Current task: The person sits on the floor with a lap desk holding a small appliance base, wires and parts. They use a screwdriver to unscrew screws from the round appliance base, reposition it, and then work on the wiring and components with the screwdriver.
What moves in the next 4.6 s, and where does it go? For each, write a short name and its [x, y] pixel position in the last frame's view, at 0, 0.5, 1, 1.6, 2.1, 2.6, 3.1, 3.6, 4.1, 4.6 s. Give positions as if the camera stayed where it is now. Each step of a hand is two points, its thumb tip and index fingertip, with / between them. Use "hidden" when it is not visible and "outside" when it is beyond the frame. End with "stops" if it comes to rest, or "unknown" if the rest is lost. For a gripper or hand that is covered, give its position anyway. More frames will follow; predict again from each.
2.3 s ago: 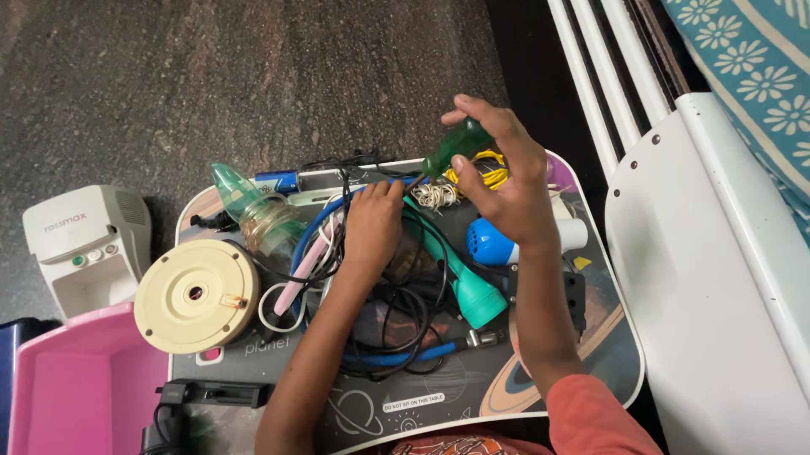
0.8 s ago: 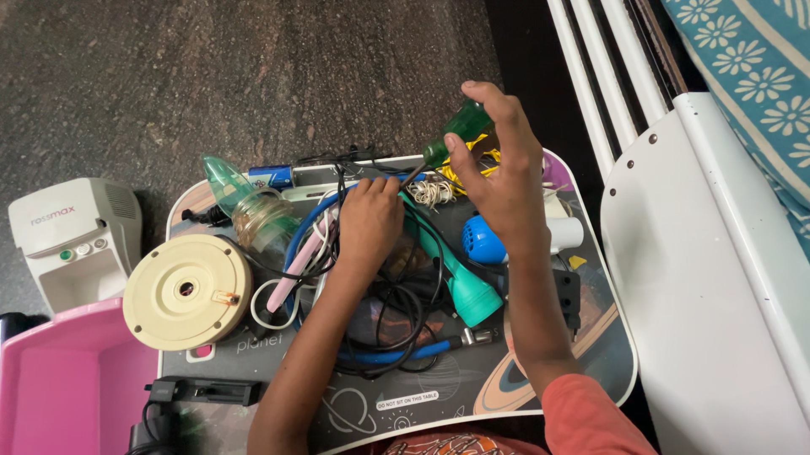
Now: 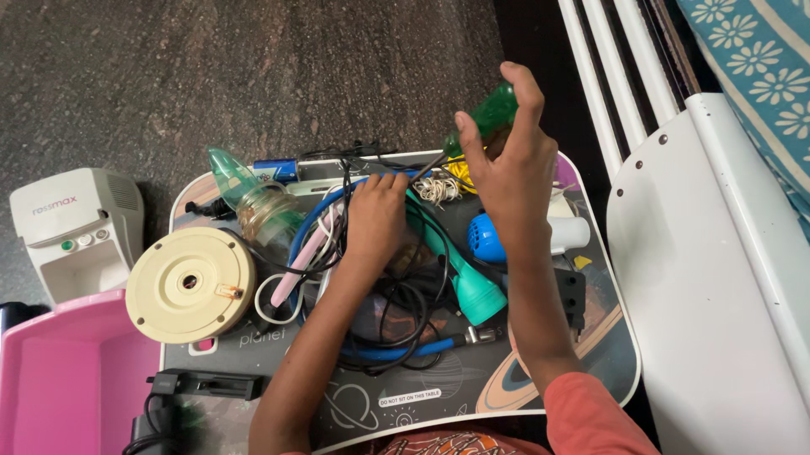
green-handled screwdriver: [473, 129] [480, 124] [476, 139] [476, 141] [476, 139] [475, 136] [478, 137] [475, 138] [478, 145] [469, 152]
left hand: [396, 197]/[400, 190] [406, 204]/[408, 169] [407, 206]/[405, 171] [408, 205]/[400, 166] [406, 203]/[402, 170] [406, 205]/[401, 172] [406, 205]/[400, 174] [404, 204]/[400, 178] stops
right hand: [457, 114]/[508, 70] [468, 113]/[513, 61] [454, 130]/[507, 88] [453, 134]/[505, 97] [453, 130]/[506, 92] [455, 127]/[507, 88] [461, 127]/[506, 92] [460, 127]/[501, 92] [464, 138]/[505, 102] [448, 167]/[472, 127]

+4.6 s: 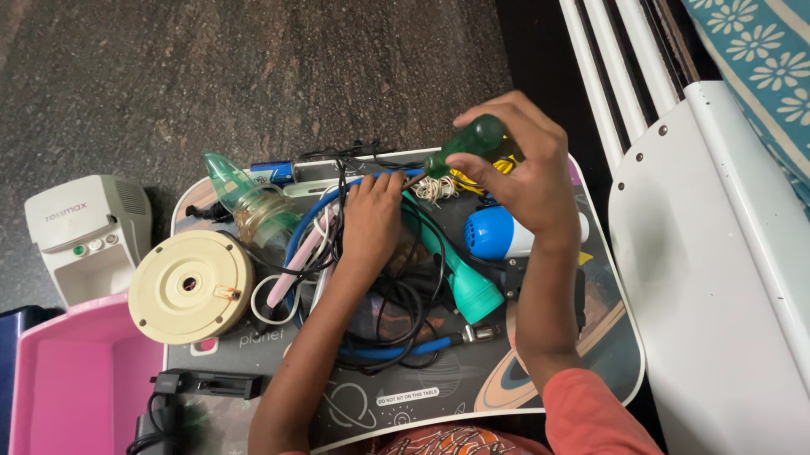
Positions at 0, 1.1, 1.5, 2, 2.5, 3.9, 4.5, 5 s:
green-handled screwdriver: [461, 148] [460, 147] [469, 149] [462, 145] [455, 136] [487, 130] [472, 132] [471, 132]
left hand: [392, 198]/[399, 181] [392, 196]/[396, 179] [395, 195]/[395, 177] [396, 193]/[393, 191] [396, 199]/[398, 195] [413, 200]/[408, 179] [394, 197]/[398, 187] [391, 196]/[394, 181]
right hand: [439, 163]/[463, 122] [442, 145]/[469, 104] [449, 136]/[482, 88] [437, 140]/[482, 78] [444, 133]/[461, 86] [472, 110]/[519, 80] [458, 132]/[497, 69] [454, 134]/[494, 72]

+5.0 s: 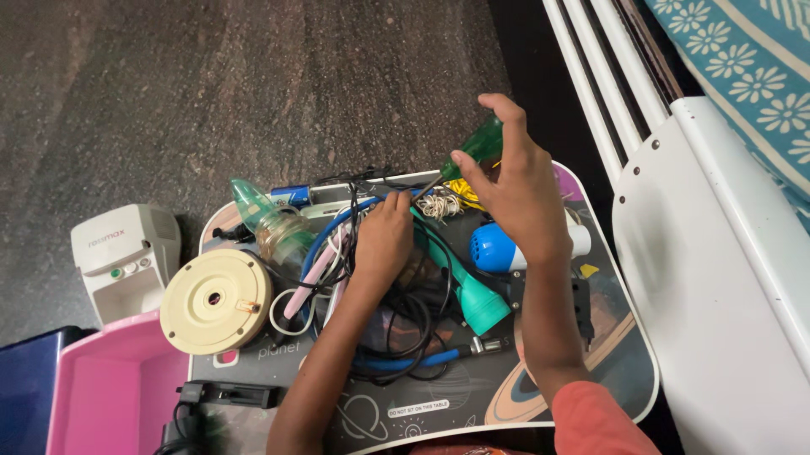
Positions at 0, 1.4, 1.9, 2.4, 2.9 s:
left hand: [402, 217]/[405, 203] [410, 216]/[412, 193] [414, 215]/[414, 193] [419, 215]/[419, 195] [421, 214]/[420, 192]

